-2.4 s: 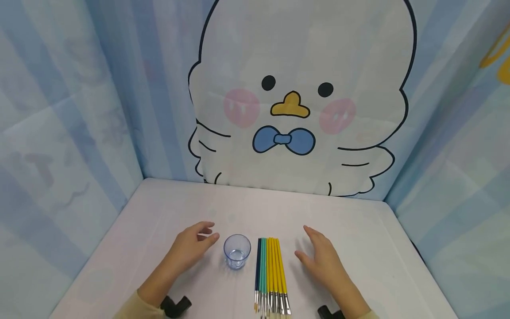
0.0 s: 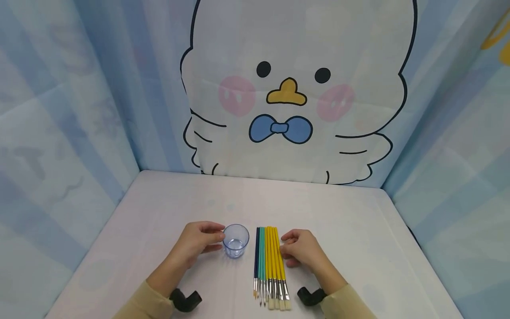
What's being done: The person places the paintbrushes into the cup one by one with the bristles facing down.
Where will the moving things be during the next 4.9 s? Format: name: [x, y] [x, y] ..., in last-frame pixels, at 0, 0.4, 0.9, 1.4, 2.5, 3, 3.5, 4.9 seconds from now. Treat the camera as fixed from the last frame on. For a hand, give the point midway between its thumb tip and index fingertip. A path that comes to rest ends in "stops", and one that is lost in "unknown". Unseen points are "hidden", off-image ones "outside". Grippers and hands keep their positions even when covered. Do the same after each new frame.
yellow paintbrush: [282, 267] [282, 267] [283, 266] [284, 267] [284, 265] [285, 259] [294, 240] [271, 208]
right hand: [281, 243] [279, 245] [279, 247] [280, 247] [280, 245] [283, 239] [294, 220] [275, 194]

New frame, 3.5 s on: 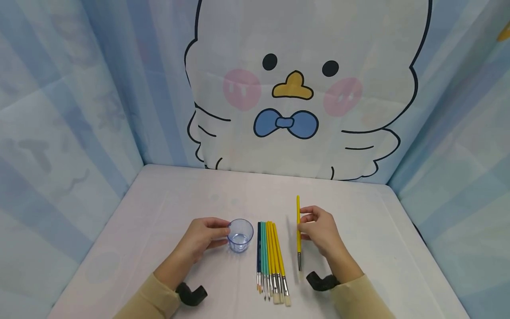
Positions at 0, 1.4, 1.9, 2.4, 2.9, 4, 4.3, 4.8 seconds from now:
yellow paintbrush: [299, 237] [276, 205] [266, 197] [246, 205] [238, 209] [231, 213] stops
right hand: [299, 217] [281, 190] [271, 184] [250, 191] [241, 196] [233, 201] [234, 200] [240, 198]

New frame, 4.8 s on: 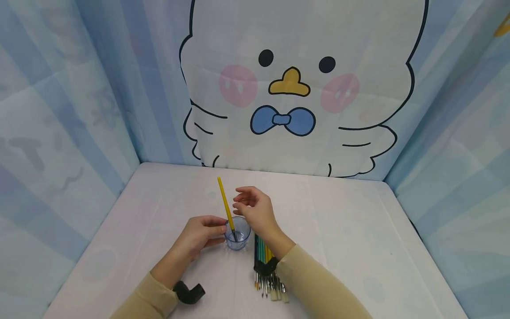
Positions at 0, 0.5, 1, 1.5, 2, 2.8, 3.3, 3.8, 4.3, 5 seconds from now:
right hand: [237, 196] [246, 194] [257, 199] [265, 204] [276, 211] [278, 235] [276, 240] stops

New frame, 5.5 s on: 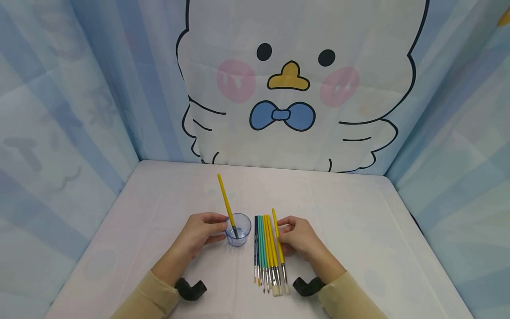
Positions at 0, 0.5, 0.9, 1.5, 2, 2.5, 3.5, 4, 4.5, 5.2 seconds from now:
yellow paintbrush: [280, 248] [279, 240] [277, 230] [274, 213] [267, 202] [261, 192] [240, 204] [235, 206] stops
right hand: [277, 230] [278, 222] [278, 213] [276, 198] [270, 188] [266, 178] [241, 190] [236, 194] [235, 195] [243, 194]

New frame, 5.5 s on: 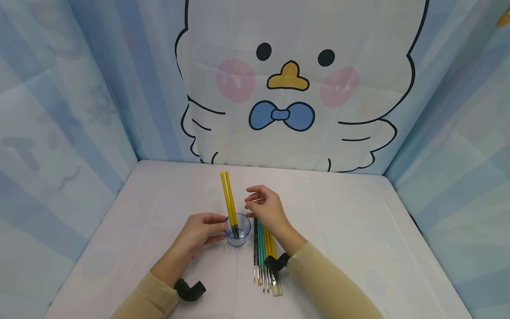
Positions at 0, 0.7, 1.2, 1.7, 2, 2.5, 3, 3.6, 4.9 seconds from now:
right hand: [247, 195] [259, 202] [265, 208] [269, 211] [271, 214] [273, 223] [273, 229] stops

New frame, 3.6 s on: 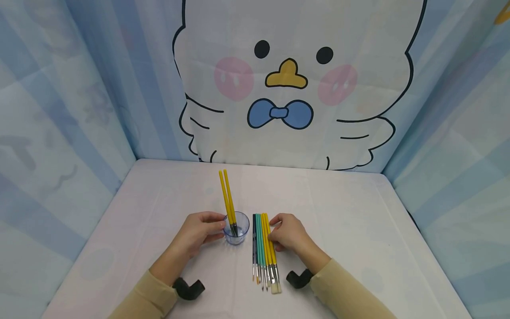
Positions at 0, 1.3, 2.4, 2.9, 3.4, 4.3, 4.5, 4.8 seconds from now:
yellow paintbrush: [273, 253] [273, 251] [275, 249] [275, 245] [275, 238] [271, 226] [270, 223] [269, 216]
right hand: [270, 230] [271, 230] [272, 227] [273, 224] [274, 218] [272, 205] [272, 203] [272, 199]

